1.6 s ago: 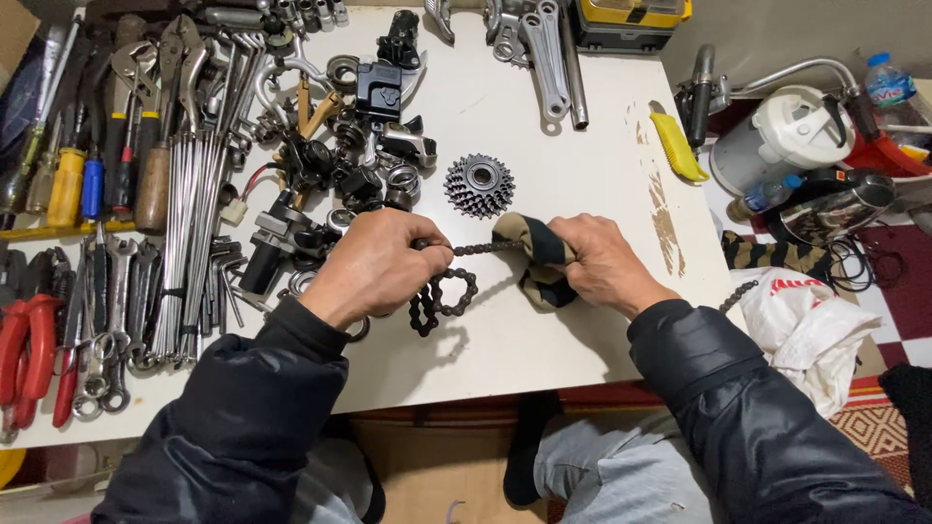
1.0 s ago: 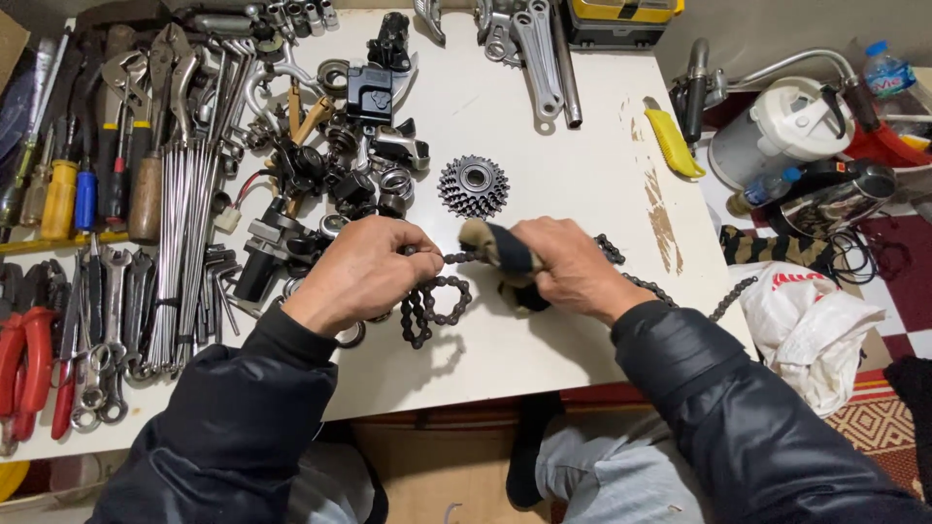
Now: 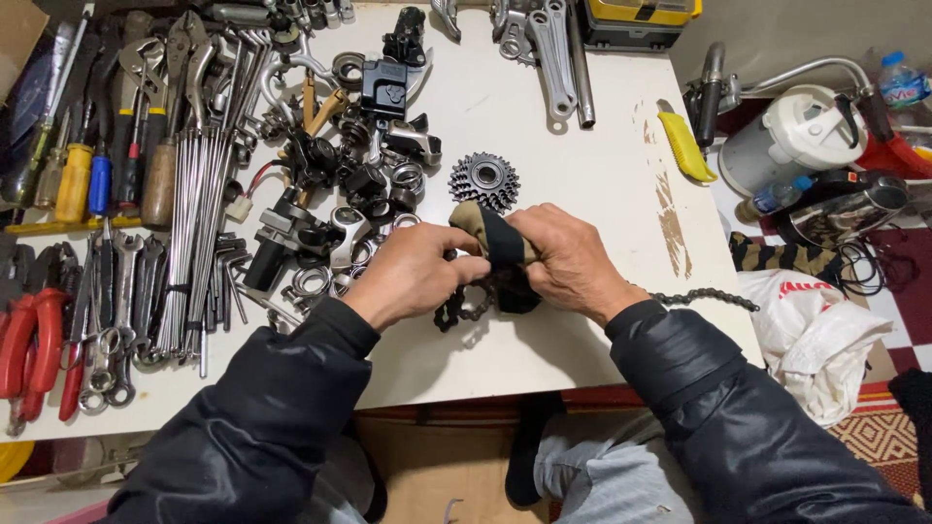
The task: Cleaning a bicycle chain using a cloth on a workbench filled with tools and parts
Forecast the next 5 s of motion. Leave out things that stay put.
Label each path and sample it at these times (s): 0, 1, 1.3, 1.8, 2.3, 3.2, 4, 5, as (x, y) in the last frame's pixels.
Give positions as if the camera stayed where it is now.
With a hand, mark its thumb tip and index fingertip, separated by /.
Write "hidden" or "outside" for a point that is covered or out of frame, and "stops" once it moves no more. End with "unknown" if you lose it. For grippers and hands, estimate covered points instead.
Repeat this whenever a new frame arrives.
metal bicycle chain: (469, 295) (474, 281) (473, 275) (465, 267) (444, 281) (433, 321) (439, 321) (447, 315)
tan and black striped cloth: (499, 253) (549, 249) (625, 257) (651, 277) (640, 258) (474, 281) (476, 284) (488, 284)
left hand: (483, 267)/(482, 256) (480, 271)/(470, 270) (460, 267)/(452, 270) (433, 263)/(423, 272) (409, 288)/(397, 296) (440, 301)/(428, 310) (442, 304)/(436, 307) (438, 303)/(437, 310)
right hand: (528, 253)/(508, 246) (558, 257)/(547, 228) (636, 243)/(634, 219) (671, 265)/(660, 253) (665, 252)/(654, 236) (517, 287)/(483, 265) (487, 296)/(465, 273) (487, 285)/(460, 267)

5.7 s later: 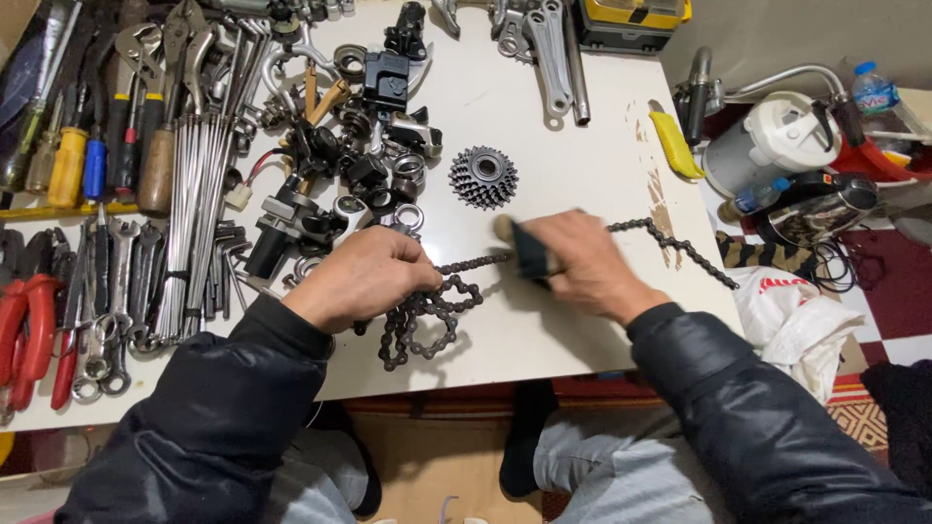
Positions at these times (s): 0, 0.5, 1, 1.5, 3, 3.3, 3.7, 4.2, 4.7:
metal bicycle chain: (451, 288) (454, 283) (453, 285) (455, 287) (456, 283) (480, 298) (498, 288) (518, 292) (539, 297)
tan and black striped cloth: (530, 252) (509, 259) (523, 258) (506, 256) (566, 254) (534, 260) (535, 262) (536, 262) (545, 257)
left hand: (444, 280)/(433, 289) (445, 286)/(434, 297) (442, 279)/(434, 287) (444, 280)/(439, 286) (437, 269)/(434, 272) (461, 278)/(457, 283) (477, 276)/(461, 260) (510, 271)/(496, 245) (521, 266)/(521, 253)
right hand: (538, 265)/(514, 234) (506, 263)/(506, 258) (535, 263)/(508, 243) (503, 263)/(502, 258) (593, 260)/(565, 246) (564, 259)/(530, 244) (562, 266)/(534, 250) (559, 264)/(540, 253) (568, 269)/(554, 255)

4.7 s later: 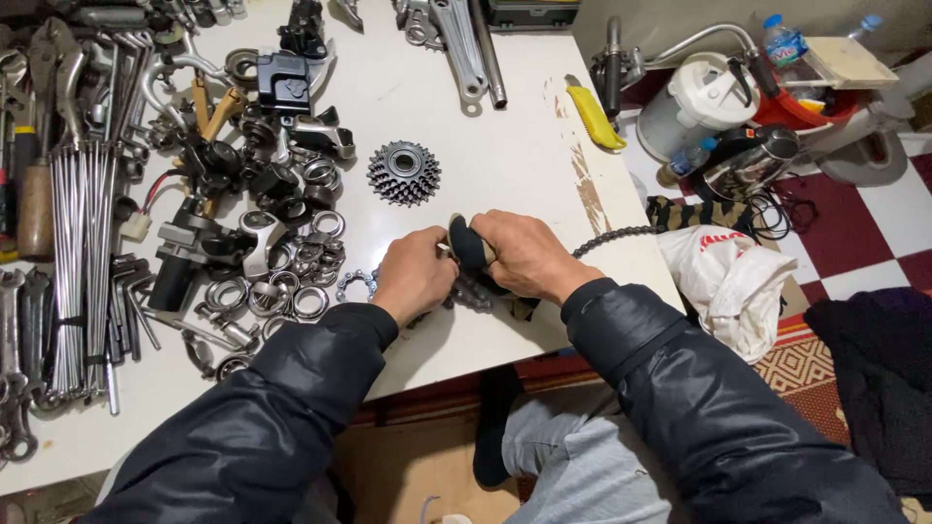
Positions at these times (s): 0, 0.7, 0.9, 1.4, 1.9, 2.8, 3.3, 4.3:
metal bicycle chain: (473, 291) (462, 277) (465, 277) (447, 271) (425, 299) (424, 286) (429, 283) (459, 282)
tan and black striped cloth: (473, 250) (599, 228) (612, 195) (578, 213) (447, 264) (477, 255) (483, 250) (526, 210)
left hand: (451, 263)/(451, 249) (444, 266)/(443, 256) (454, 273)/(454, 262) (428, 256)/(430, 257) (428, 258)/(430, 265) (418, 253)/(420, 259) (429, 261)/(432, 266) (456, 257)/(445, 237)
right hand: (499, 260)/(482, 247) (624, 235)/(619, 222) (643, 209)/(643, 194) (605, 224)/(593, 199) (477, 266)/(458, 242) (479, 270)/(462, 222) (498, 246)/(495, 243) (542, 212)/(522, 197)

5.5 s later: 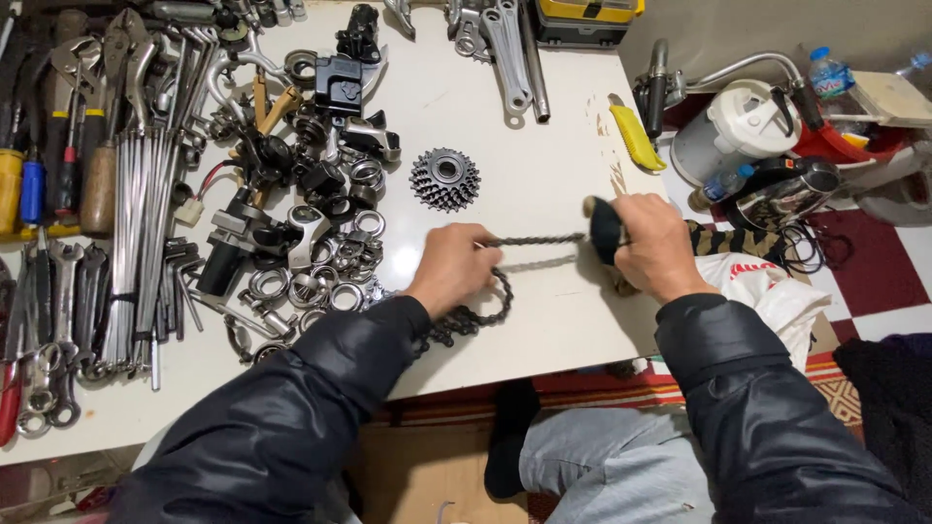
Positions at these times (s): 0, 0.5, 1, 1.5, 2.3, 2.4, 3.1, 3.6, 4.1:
metal bicycle chain: (488, 298) (477, 303) (465, 301) (437, 316) (456, 280) (457, 280) (486, 246) (491, 241) (508, 209)
tan and black striped cloth: (606, 234) (632, 254) stops
left hand: (498, 256)/(498, 247) (495, 250)/(486, 247) (481, 246)/(474, 247) (445, 251)/(441, 240) (403, 256)/(405, 244) (389, 274)/(397, 268) (450, 335)/(437, 318) (500, 333)/(496, 313) (491, 339)/(487, 320)
right hand: (637, 240)/(621, 221) (559, 251)/(568, 210) (532, 253)/(524, 242) (436, 353)/(459, 250) (473, 287)/(469, 243) (441, 306)/(470, 243) (487, 265)/(518, 218) (475, 276)/(513, 210) (505, 232)/(541, 184)

